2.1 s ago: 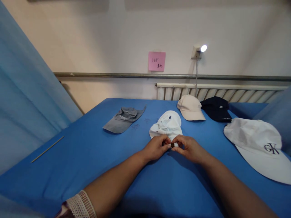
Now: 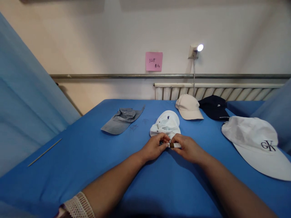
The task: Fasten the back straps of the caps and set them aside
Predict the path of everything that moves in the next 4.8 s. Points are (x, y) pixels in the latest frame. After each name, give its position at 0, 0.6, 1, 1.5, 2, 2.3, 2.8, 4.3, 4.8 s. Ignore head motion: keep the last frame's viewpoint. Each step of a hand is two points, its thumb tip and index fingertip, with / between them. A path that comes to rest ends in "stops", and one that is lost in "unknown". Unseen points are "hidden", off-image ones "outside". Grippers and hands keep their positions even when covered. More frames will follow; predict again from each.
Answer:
left hand: (169, 145)/(170, 142) (168, 142)/(167, 140) (166, 136)/(163, 134) (171, 146)/(170, 144) (169, 145)/(168, 143) (168, 145)/(168, 143) (167, 143)/(168, 140) (167, 141)/(169, 137) (166, 140)/(169, 137)
right hand: (174, 148)/(172, 146) (177, 137)/(176, 137) (171, 138)/(169, 139) (175, 131)/(178, 131) (174, 134)/(176, 140) (173, 136)/(177, 142) (176, 132)/(176, 140) (171, 134)/(168, 139) (170, 135)/(168, 140)

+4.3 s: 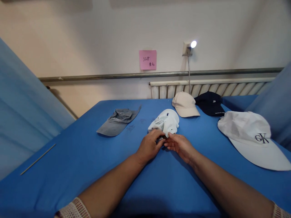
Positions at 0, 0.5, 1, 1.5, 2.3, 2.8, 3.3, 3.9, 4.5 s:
left hand: (164, 140)/(166, 137) (163, 139)/(166, 136) (164, 139)/(168, 136) (163, 138)/(166, 134) (164, 138)/(165, 131) (165, 139)/(167, 132) (161, 134)/(162, 126) (160, 132)/(160, 138) (164, 137)/(164, 134)
right hand: (168, 133)/(165, 138) (166, 134)/(165, 139) (166, 133)/(166, 139) (165, 136)/(165, 139) (166, 134)/(165, 136) (166, 133)/(163, 140) (169, 135)/(171, 127) (165, 139)/(167, 132) (170, 135)/(165, 134)

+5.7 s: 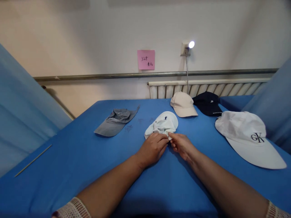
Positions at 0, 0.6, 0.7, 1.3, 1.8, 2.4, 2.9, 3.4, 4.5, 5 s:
left hand: (167, 145)/(171, 143) (164, 143)/(164, 139) (164, 143)/(163, 139) (164, 142)/(163, 138) (163, 136)/(162, 140) (163, 138)/(159, 142) (164, 137)/(162, 140) (163, 136)/(161, 140) (160, 132)/(158, 133) (160, 134)/(159, 133)
right hand: (167, 132)/(169, 139) (165, 137)/(169, 141) (165, 138)/(169, 141) (167, 137)/(170, 138) (169, 137)/(170, 137) (168, 138)/(167, 139) (169, 137)/(168, 136) (166, 137)/(167, 138) (167, 135)/(165, 133) (169, 135)/(168, 135)

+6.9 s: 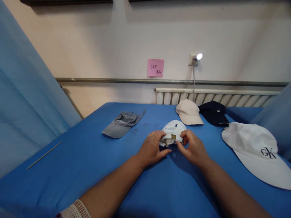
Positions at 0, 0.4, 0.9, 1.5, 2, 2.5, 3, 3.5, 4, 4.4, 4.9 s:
white cap with polo logo: (173, 132) (166, 131) (170, 146) (170, 151) (169, 150) (166, 149) (167, 152) (162, 152) (162, 159) (169, 161) (172, 152)
left hand: (169, 150)/(167, 137) (152, 135)/(151, 135) (158, 156)/(160, 150) (160, 152)/(162, 148) (160, 145)/(160, 144) (155, 134)/(154, 136) (165, 143)/(165, 134) (160, 137)/(162, 134) (156, 134)/(159, 131) (157, 134)/(161, 131) (157, 136)/(157, 133)
right hand: (178, 143)/(180, 139) (182, 146)/(182, 143) (183, 136)/(185, 141) (172, 154)/(170, 148) (177, 144)/(177, 144) (175, 145)/(173, 144) (173, 144)/(172, 143) (178, 140)/(176, 133) (173, 154)/(175, 158) (173, 144)/(173, 141) (179, 137)/(182, 141)

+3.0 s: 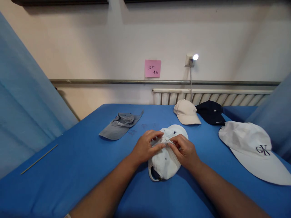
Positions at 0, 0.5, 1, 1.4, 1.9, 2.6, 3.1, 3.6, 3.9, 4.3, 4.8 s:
white cap with polo logo: (165, 153) (160, 152) (160, 159) (168, 162) (170, 153) (165, 152) (165, 151) (164, 155) (162, 150) (160, 159) (159, 162)
left hand: (164, 143)/(163, 135) (158, 137)/(160, 135) (154, 135)/(157, 132) (155, 134)/(159, 132) (155, 137)/(155, 134) (148, 130)/(148, 129) (150, 129)/(149, 129) (156, 139)/(154, 137) (150, 130)/(148, 132) (153, 135)/(151, 136) (155, 137)/(152, 139)
right hand: (171, 144)/(170, 144) (176, 140)/(174, 133) (172, 154)/(174, 158) (171, 144)/(172, 141) (177, 138)/(180, 141) (178, 138)/(178, 138) (174, 135)/(172, 134) (175, 137)/(176, 138) (181, 136)/(181, 135) (177, 140)/(174, 136) (173, 148)/(171, 148)

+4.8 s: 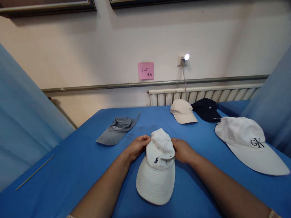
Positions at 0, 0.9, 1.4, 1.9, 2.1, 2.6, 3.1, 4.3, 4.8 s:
white cap with polo logo: (158, 164) (164, 160) (162, 153) (162, 154) (171, 149) (213, 139) (214, 139) (215, 145) (213, 142)
left hand: (152, 140)/(150, 142) (156, 142)/(157, 144) (149, 134)/(149, 136) (152, 134)/(152, 137) (160, 129)/(160, 131) (200, 123)/(201, 125) (201, 126)/(201, 128) (197, 133)/(199, 134) (186, 132)/(188, 133)
right hand: (171, 149)/(169, 149) (177, 136)/(178, 138) (179, 133)/(179, 134) (172, 137)/(174, 139) (182, 130)/(184, 132) (224, 121)/(225, 123) (225, 123)/(225, 125) (223, 127)/(225, 129) (227, 124)/(226, 126)

